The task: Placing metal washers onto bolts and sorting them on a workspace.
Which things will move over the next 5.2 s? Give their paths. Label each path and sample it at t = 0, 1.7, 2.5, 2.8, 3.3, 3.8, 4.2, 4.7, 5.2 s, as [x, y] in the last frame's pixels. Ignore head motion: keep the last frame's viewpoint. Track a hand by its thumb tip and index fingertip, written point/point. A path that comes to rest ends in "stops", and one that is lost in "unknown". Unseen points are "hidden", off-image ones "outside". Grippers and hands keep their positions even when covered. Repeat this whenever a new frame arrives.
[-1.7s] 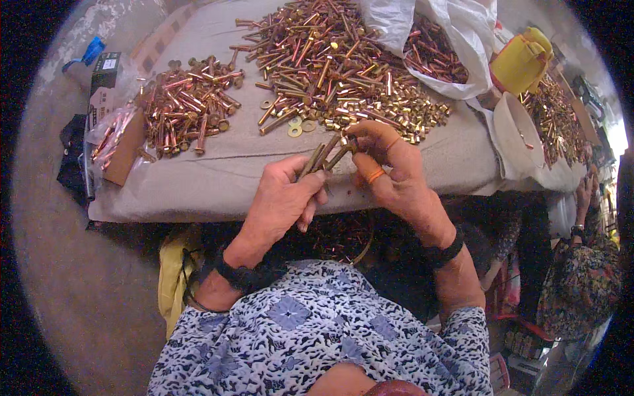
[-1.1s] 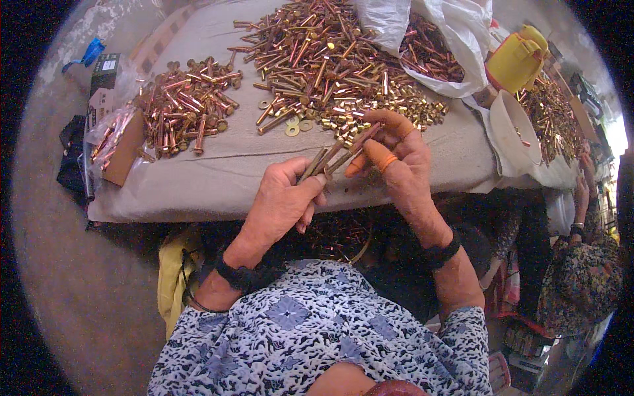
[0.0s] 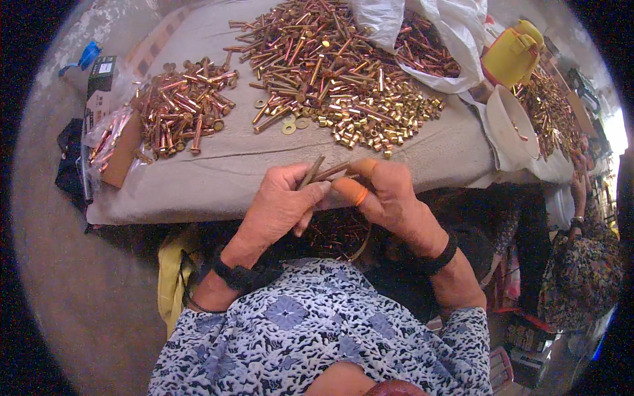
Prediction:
brass-coloured bolt: [326, 173] [325, 165] [319, 163] [323, 164] [325, 164] [326, 170] [333, 173] [333, 173] [330, 168]
left hand: [325, 186]/[329, 189] [320, 182]/[322, 189] [316, 179]/[317, 184] [319, 181]/[320, 185] [325, 180]/[324, 186] [326, 181]/[327, 188] [329, 186]/[334, 189] [334, 183]/[334, 191] [326, 180]/[329, 183]
right hand: [342, 185]/[347, 175] [354, 170]/[350, 158] [357, 157]/[360, 158] [356, 165]/[364, 155] [358, 160]/[360, 151] [355, 165]/[361, 161] [363, 164]/[368, 161] [360, 170]/[369, 163] [362, 160]/[369, 156]

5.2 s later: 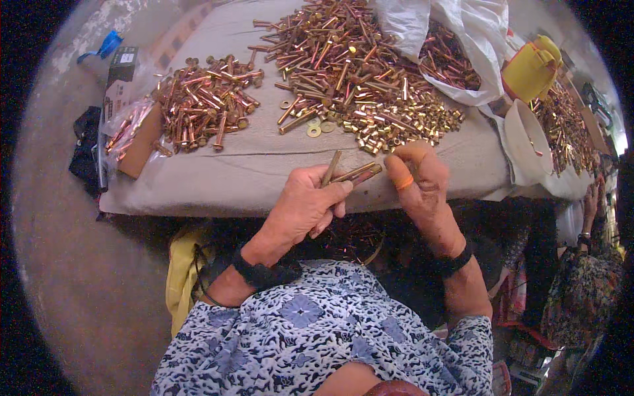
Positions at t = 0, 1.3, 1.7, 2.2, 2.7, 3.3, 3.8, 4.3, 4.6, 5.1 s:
brass-coloured bolt: [354, 172] [303, 142] [308, 150] [323, 153] [315, 145] [326, 152] [341, 163] [339, 162] [340, 165] [334, 165]
brass-coloured bolt: [332, 166] [274, 148] [282, 153] [292, 157] [283, 150] [294, 154] [309, 162] [307, 162] stops
flat metal washer: [328, 127] [328, 127] [329, 130] [330, 136] [306, 159] [315, 162] [330, 171] [326, 172] [326, 175] [321, 174]
left hand: [350, 184]/[352, 187] [291, 155]/[299, 157] [300, 160]/[307, 165] [309, 164]/[312, 173] [303, 160]/[308, 171] [313, 164]/[317, 176] [326, 175]/[327, 188] [323, 174]/[324, 190] [323, 175]/[324, 190] [318, 174]/[316, 192]
right hand: [385, 167]/[393, 163] [364, 124]/[363, 111] [339, 142]/[335, 131] [344, 140]/[339, 128] [351, 145]/[340, 127] [373, 115]/[371, 104] [371, 120]/[366, 108] [377, 126]/[374, 121] [377, 133]/[377, 125] [372, 149]/[371, 137]

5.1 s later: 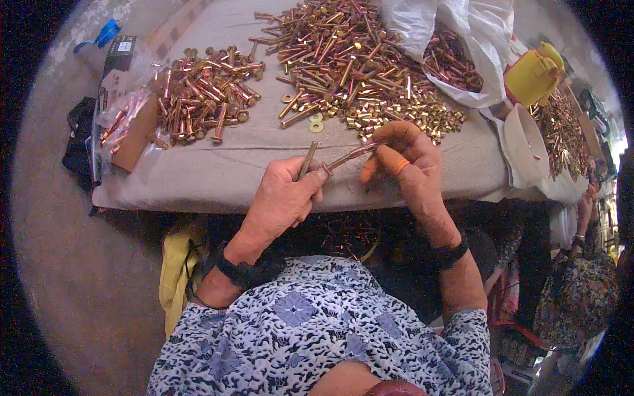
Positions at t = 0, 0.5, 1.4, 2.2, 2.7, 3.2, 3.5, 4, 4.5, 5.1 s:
brass-coloured bolt: [340, 161] [341, 168] [329, 155] [336, 153] [337, 161] [343, 164] [345, 158] [352, 161] [316, 133] [311, 134]
brass-coloured bolt: [308, 159] [315, 165] [301, 156] [310, 150] [312, 158] [320, 162] [318, 157] [324, 159] [288, 142] [284, 140]
copper-coloured sleeve: [366, 148] [341, 168] [328, 155] [336, 153] [337, 161] [343, 164] [345, 158] [351, 161] [315, 135] [310, 136]
small brass cone nut: hidden hidden [355, 131] [351, 143] [352, 152] [360, 157] [362, 150] [368, 152] [324, 119] [318, 120]
left hand: [324, 170]/[321, 188] [331, 176]/[330, 185] [318, 165]/[318, 178] [326, 161]/[323, 178] [326, 168]/[324, 181] [335, 172]/[333, 178] [332, 170]/[329, 180] [339, 171]/[337, 182] [307, 146]/[313, 155] [305, 145]/[313, 152]
right hand: [380, 147]/[378, 134] [382, 148]/[378, 144] [359, 140]/[359, 129] [356, 149]/[351, 136] [360, 151]/[353, 140] [362, 154]/[366, 153] [368, 147]/[369, 149] [396, 126]/[383, 104] [406, 135]/[382, 120] [397, 140]/[382, 137]

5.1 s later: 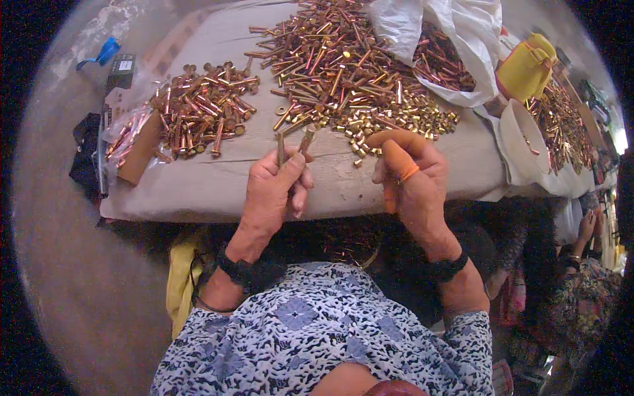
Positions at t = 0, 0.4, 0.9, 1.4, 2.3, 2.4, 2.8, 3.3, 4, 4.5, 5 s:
brass-coloured bolt: [305, 144] [290, 135] hidden hidden hidden hidden hidden hidden hidden hidden hidden
brass-coloured bolt: [280, 150] [266, 144] [290, 158] [312, 172] [331, 158] [333, 162] [336, 163] [334, 163] [338, 164] [338, 176] [328, 162]
flat metal washer: [309, 128] [309, 128] [310, 130] [319, 157] [323, 170] [325, 172] [328, 171] [327, 171] [328, 174] hidden hidden
copper-coloured sleeve: [304, 146] [289, 136] hidden hidden hidden hidden hidden hidden hidden hidden hidden
copper-coloured sleeve: hidden hidden hidden hidden hidden hidden hidden [395, 91] [358, 137] [342, 173] [327, 163]
left hand: [299, 155]/[308, 161] [280, 143]/[287, 147] [213, 118]/[229, 130] [309, 180]/[314, 190] [317, 173]/[326, 178] [320, 173]/[329, 181] [323, 174]/[330, 183] [321, 175]/[329, 183] [325, 177]/[332, 186] [333, 176]/[341, 185] [316, 171]/[321, 182]
right hand: [385, 144]/[371, 143] [370, 152]/[365, 142] [316, 149]/[317, 137] [330, 156]/[326, 148] [404, 96]/[412, 96] [401, 97]/[408, 98] [396, 99]/[405, 97] [396, 97]/[399, 83] [359, 146]/[364, 118] [352, 172]/[351, 167] [367, 168]/[363, 157]

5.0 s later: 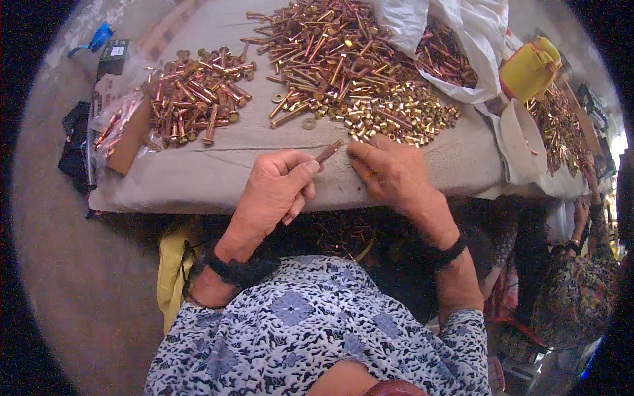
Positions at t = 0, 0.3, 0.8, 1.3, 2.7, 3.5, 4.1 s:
brass-coloured bolt: [327, 153] [330, 157] [339, 172] [337, 173] [338, 175] stops
copper-coloured sleeve: [326, 154] [329, 158] [339, 172] [337, 173] [338, 175] stops
small brass cone nut: hidden [363, 145] [357, 162] [354, 165] [357, 168] stops
left hand: [315, 162]/[319, 174] [319, 166]/[320, 179] [326, 178]/[326, 189] [323, 180]/[321, 191] [324, 181]/[322, 185] [327, 186]/[327, 194] [328, 184]/[328, 193]
right hand: [366, 160]/[362, 149] [366, 154]/[369, 142] [356, 167]/[355, 156] [360, 172]/[354, 165] [363, 170]/[359, 162] [362, 177]/[358, 169] [360, 172]/[361, 170]

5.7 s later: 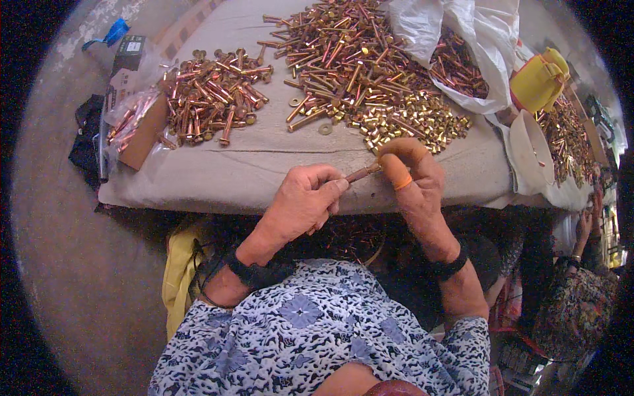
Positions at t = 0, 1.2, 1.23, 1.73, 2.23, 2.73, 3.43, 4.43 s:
brass-coloured bolt: [361, 174] [364, 177] [362, 174] [192, 45] hidden hidden hidden hidden
copper-coloured sleeve: [359, 175] [363, 177] [361, 175] [192, 45] hidden hidden hidden hidden
small brass cone nut: [376, 167] [378, 171] [376, 167] [198, 36] hidden hidden hidden hidden
left hand: [344, 182]/[345, 192] [345, 186]/[345, 197] [346, 184]/[346, 196] [190, 58]/[191, 62] [251, 33]/[245, 30] [254, 62]/[249, 61] [262, 55]/[266, 50] [261, 31]/[254, 33]
right hand: [384, 159]/[381, 158] [379, 164]/[382, 166] [380, 160]/[383, 164] [367, 167]/[386, 184] [352, 181]/[369, 183] [348, 185]/[368, 184] [346, 190]/[363, 187] [344, 190]/[361, 187]

